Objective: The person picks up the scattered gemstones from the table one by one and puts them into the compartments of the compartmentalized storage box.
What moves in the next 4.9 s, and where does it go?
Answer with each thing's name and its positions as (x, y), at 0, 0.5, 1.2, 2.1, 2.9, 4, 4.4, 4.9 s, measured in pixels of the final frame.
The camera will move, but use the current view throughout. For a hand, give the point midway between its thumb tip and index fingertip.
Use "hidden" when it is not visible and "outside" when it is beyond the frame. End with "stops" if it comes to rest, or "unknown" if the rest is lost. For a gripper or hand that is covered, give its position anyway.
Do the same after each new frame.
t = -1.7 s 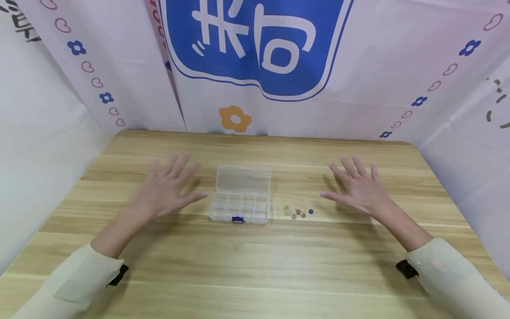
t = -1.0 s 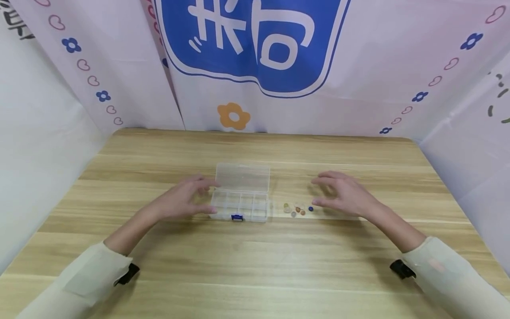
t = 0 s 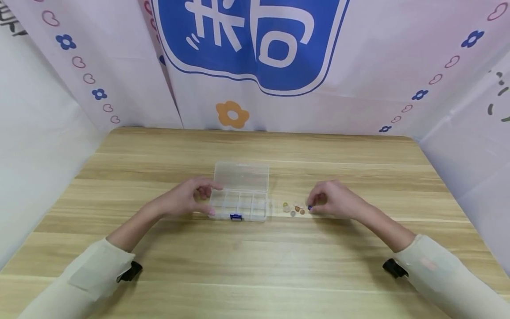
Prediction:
blue gemstone: (310, 207) (309, 207) (302, 198) (292, 191) (279, 187) (262, 188) (258, 189) (254, 191)
right hand: (302, 210) (301, 208) (297, 199) (286, 192) (273, 188) (256, 189) (251, 189) (247, 191)

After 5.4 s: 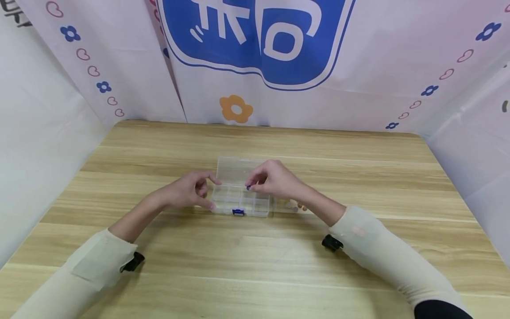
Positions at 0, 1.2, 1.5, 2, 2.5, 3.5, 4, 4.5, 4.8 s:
blue gemstone: (248, 188) (231, 188) (230, 187) (227, 186) (224, 186) (219, 195) stops
right hand: (242, 189) (225, 188) (224, 188) (220, 188) (219, 188) (231, 185) (254, 186) (272, 186) (279, 190)

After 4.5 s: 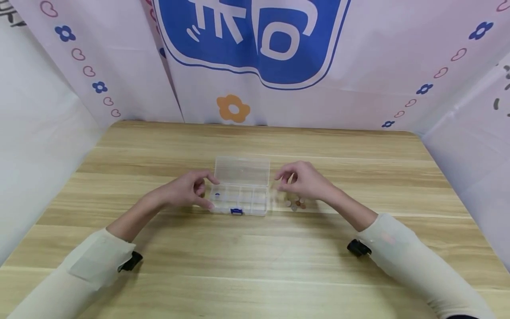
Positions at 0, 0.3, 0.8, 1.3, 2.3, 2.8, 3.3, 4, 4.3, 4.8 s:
yellow gemstone: hidden (287, 198) (287, 198) (284, 198) (280, 192) (277, 187) (276, 183) (271, 180) (269, 180) (263, 179)
right hand: (270, 185) (277, 189) (277, 198) (277, 200) (275, 191) (273, 189) (271, 185) (265, 182) (263, 183) (257, 181)

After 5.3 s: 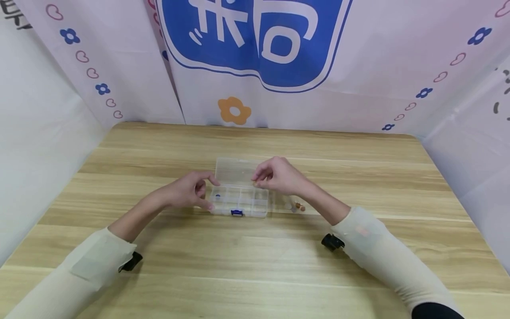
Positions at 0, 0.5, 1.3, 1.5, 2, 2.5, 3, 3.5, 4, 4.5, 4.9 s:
yellow gemstone: (254, 182) (249, 186) (244, 188) (241, 189) (230, 192) (221, 196) (217, 207) (217, 207) hidden hidden hidden
right hand: (248, 184) (243, 188) (239, 189) (236, 190) (225, 194) (216, 198) (222, 196) (249, 190) (268, 190) (285, 193) (287, 199)

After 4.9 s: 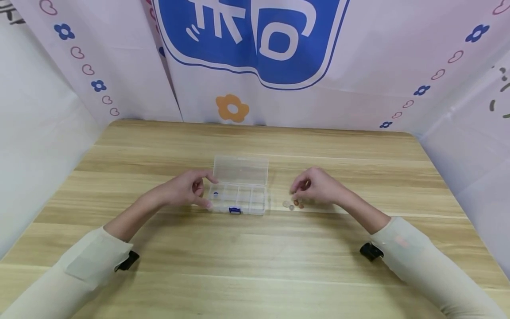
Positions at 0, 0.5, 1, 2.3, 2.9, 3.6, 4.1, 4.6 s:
white gemstone: (293, 198) (292, 197) (291, 196) (282, 189) (277, 186) (267, 185) (260, 186) (253, 187)
right hand: (285, 196) (286, 199) (286, 199) (277, 192) (271, 188) (262, 187) (255, 186) (248, 189)

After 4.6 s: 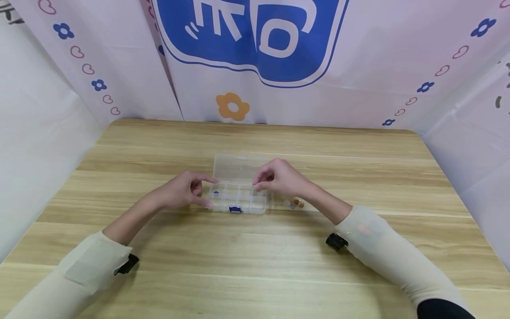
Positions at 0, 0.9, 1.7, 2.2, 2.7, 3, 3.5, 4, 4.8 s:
white gemstone: (253, 186) (242, 187) (233, 185) hidden hidden hidden hidden hidden hidden
right hand: (248, 188) (236, 188) (228, 186) (231, 185) (247, 183) (259, 184) (273, 192) (276, 200) (278, 203)

